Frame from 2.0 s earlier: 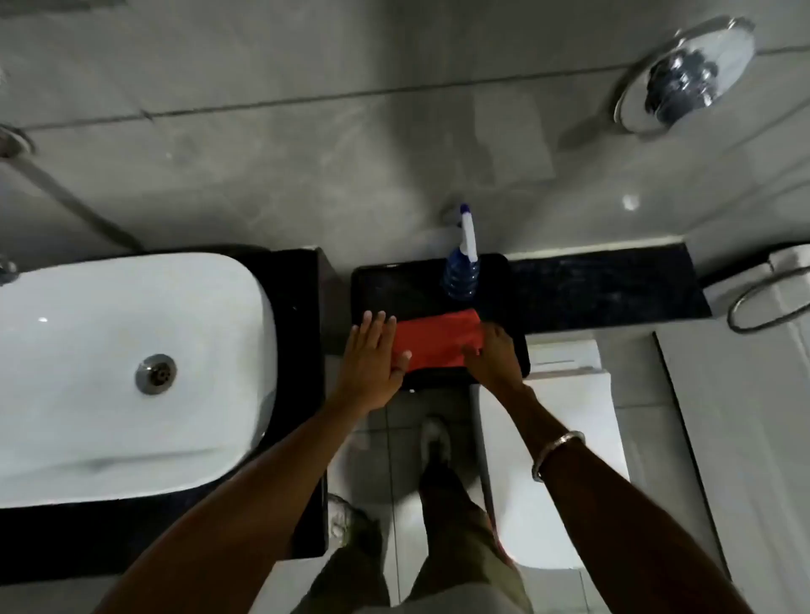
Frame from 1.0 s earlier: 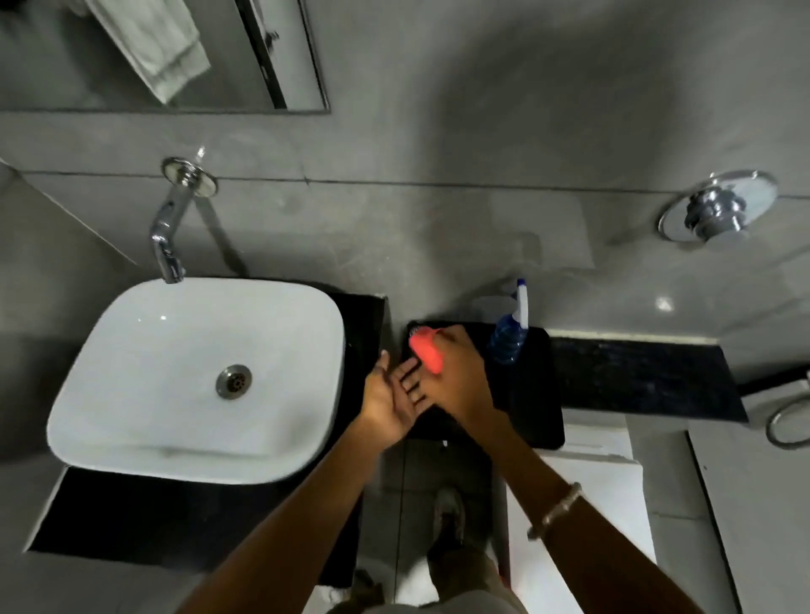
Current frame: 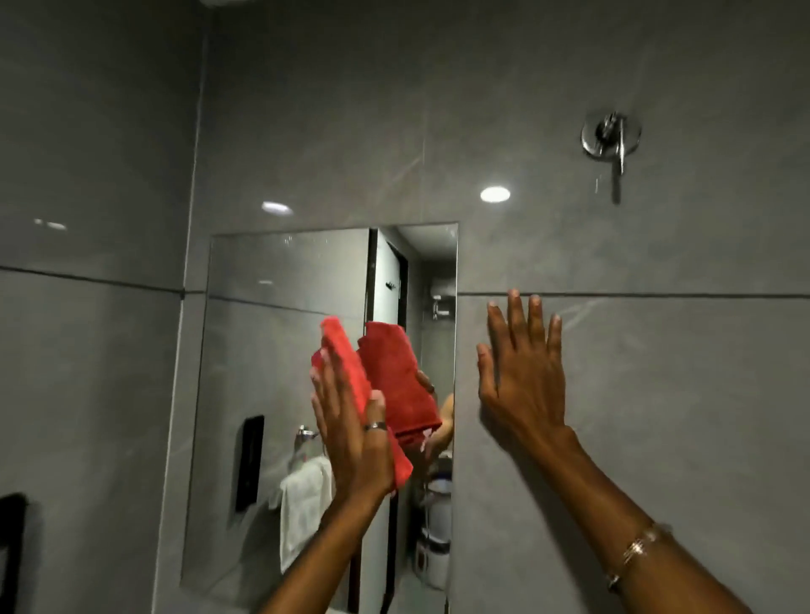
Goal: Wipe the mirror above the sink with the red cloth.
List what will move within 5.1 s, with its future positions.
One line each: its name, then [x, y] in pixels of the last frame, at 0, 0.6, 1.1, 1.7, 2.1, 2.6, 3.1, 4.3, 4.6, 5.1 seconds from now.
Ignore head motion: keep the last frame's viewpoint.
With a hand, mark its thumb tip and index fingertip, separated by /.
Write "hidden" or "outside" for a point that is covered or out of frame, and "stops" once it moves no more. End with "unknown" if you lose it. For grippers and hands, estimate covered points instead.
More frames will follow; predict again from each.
red cloth: [362, 400] [417, 303] [429, 338] [428, 277] [425, 294] [408, 469] [423, 594] [399, 282] [382, 276] [321, 276]
left hand: [371, 388]/[322, 352] [451, 307]/[430, 267] [458, 344]/[440, 302] [463, 265]/[440, 222] [458, 282]/[431, 242] [442, 465]/[414, 421] [458, 613]/[438, 561] [433, 272]/[414, 227] [418, 267]/[402, 220] [348, 264]/[329, 222]
right hand: [483, 350]/[497, 304] [485, 343]/[499, 297] [485, 306]/[497, 261] [486, 309]/[497, 264] [481, 327]/[497, 282] [475, 389]/[493, 347] [474, 393]/[493, 352] [441, 268]/[444, 225] [423, 229]/[413, 199] [352, 221]/[336, 198]

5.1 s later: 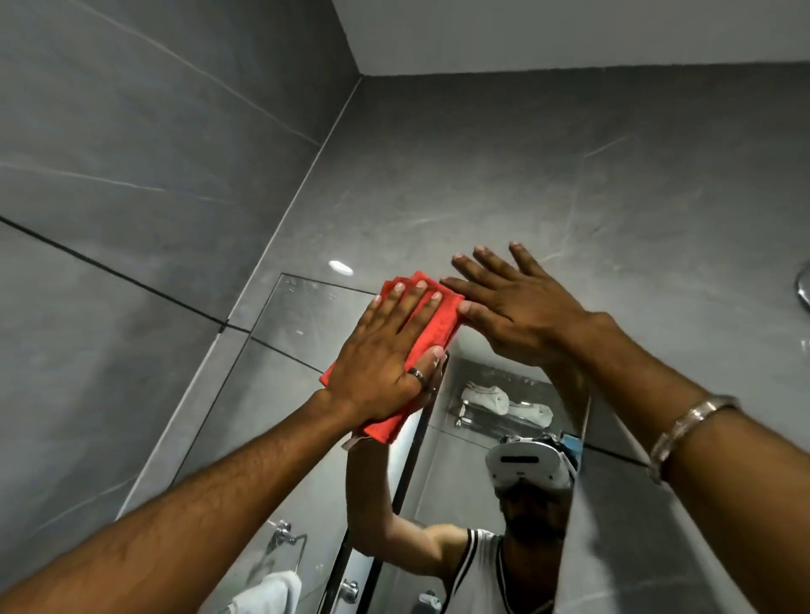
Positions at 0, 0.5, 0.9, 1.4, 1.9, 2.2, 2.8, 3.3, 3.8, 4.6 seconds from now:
red cloth: [396, 354] [316, 332] [282, 320] [264, 341] [234, 391] [183, 490] outside outside outside outside
left hand: [436, 350]/[427, 292] [350, 322]/[343, 272] [311, 310]/[305, 264] [297, 335]/[288, 287] [269, 389]/[262, 337] [223, 480]/[218, 422] outside/[121, 610] outside outside outside/[523, 586]
right hand: [461, 299]/[444, 268] [395, 275]/[383, 247] [354, 266]/[347, 239] [344, 264]/[341, 238] [284, 340]/[286, 309] [267, 393]/[273, 354] [210, 580]/[222, 513] outside outside [593, 539]/[607, 458]

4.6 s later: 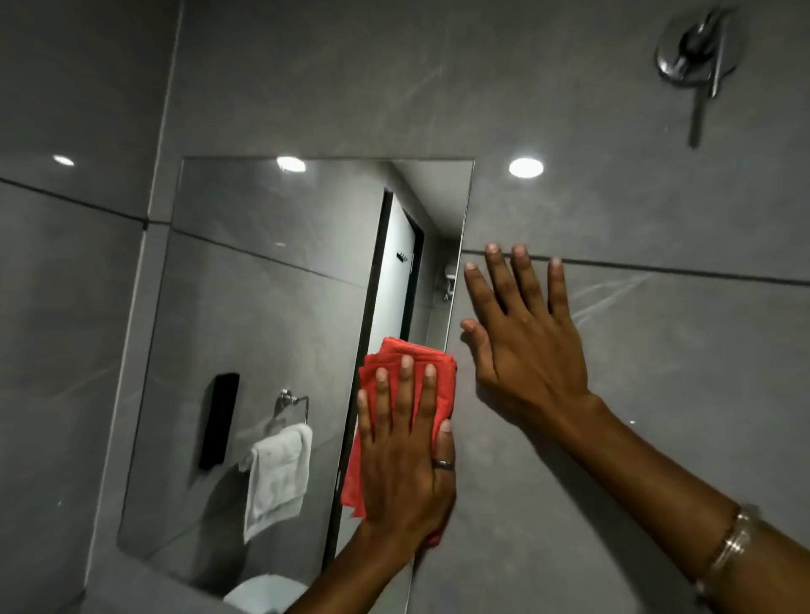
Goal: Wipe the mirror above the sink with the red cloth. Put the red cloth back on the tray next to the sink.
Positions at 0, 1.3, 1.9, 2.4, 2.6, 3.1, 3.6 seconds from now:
red cloth: [400, 430] [228, 209] [179, 230] [148, 422] [161, 526] outside outside
left hand: [441, 418]/[420, 364] [252, 184]/[232, 139] [197, 206]/[178, 167] [170, 410]/[164, 372] [176, 532]/[172, 482] outside outside
right hand: [465, 318]/[479, 257] [281, 128]/[277, 110] [230, 141]/[228, 108] [160, 296]/[163, 256] [152, 456]/[160, 408] outside outside

